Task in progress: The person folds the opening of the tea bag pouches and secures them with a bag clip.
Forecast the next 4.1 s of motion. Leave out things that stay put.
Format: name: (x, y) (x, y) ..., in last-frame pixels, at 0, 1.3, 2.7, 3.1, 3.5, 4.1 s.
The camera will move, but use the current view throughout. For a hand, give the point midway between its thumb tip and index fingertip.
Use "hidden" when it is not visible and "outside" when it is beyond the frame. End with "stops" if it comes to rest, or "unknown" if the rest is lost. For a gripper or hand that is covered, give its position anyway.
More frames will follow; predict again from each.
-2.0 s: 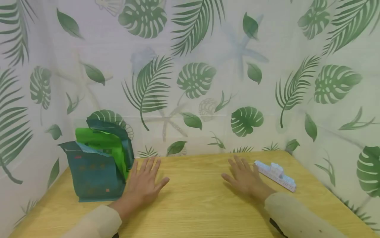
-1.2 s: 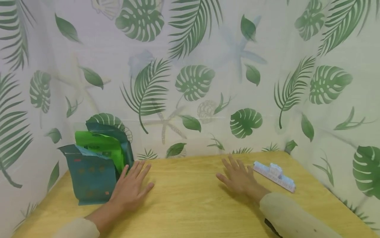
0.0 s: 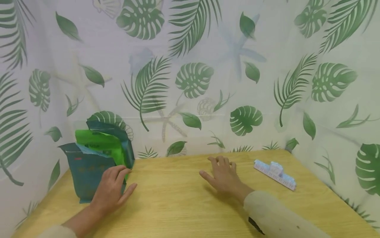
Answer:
left hand: (143, 173) (121, 174) (98, 174) (92, 173) (92, 174) (97, 173)
right hand: (208, 161) (191, 163) (160, 171) (150, 176) (140, 179) (131, 187)

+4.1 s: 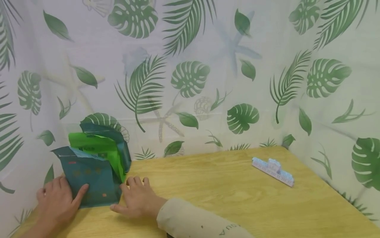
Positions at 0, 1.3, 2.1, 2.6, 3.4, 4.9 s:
dark teal tea pouch: (91, 178) (103, 177) (112, 175) (121, 174) (132, 172) (159, 163)
left hand: (92, 177) (106, 179) (115, 176) (121, 175) (132, 173) (158, 168)
right hand: (128, 190) (137, 194) (146, 192) (153, 190) (163, 186) (185, 178)

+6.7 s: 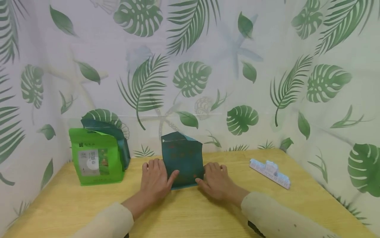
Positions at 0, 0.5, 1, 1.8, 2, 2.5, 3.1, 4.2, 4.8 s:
purple bag clip: (270, 175) (270, 175) (270, 175) (270, 175) (270, 175) (270, 175) (270, 175) (256, 171) (230, 159)
left hand: (178, 165) (170, 141) (183, 121) (187, 138) stops
right hand: (206, 170) (206, 152) (203, 130) (198, 146) (199, 147) (221, 138) (248, 142) (261, 160) (240, 152)

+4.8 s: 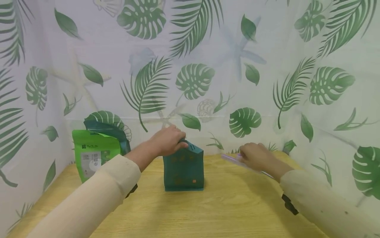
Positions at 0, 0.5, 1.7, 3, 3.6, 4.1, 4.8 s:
purple bag clip: (243, 163) (223, 149) (217, 153) (197, 146) (197, 144) (196, 144) (193, 146)
left hand: (190, 143) (190, 144) (191, 142) (193, 139) (191, 138) (183, 136) (176, 145)
right hand: (243, 155) (229, 144) (224, 147) (203, 141) (201, 140) (204, 148) (204, 154)

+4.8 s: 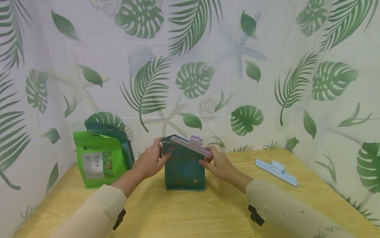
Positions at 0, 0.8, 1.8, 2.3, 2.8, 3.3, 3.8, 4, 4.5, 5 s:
dark teal tea pouch: (185, 165) (184, 163) (186, 160) (186, 157) (187, 152) (188, 149) (189, 147) (188, 146) stops
purple bag clip: (192, 145) (192, 143) (193, 141) (194, 138) (195, 133) (195, 130) (195, 129) (195, 127) stops
left hand: (176, 144) (176, 162) (178, 162) (179, 163) (179, 161) (180, 158) (180, 156) (181, 155) (180, 154) (177, 159)
right hand: (206, 153) (206, 165) (208, 165) (209, 162) stops

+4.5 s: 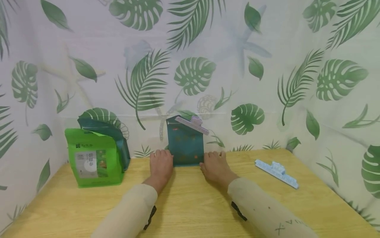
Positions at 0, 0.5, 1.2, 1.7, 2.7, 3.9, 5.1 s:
bright green tea pouch: (94, 158) (94, 158) (94, 158) (94, 158) (94, 158) (94, 158) (107, 161)
left hand: (178, 153) (174, 158) (164, 166) (154, 169) (128, 173) (95, 170) (109, 171)
right hand: (208, 159) (208, 160) (197, 163) (188, 165) (154, 171) (132, 174) (140, 177)

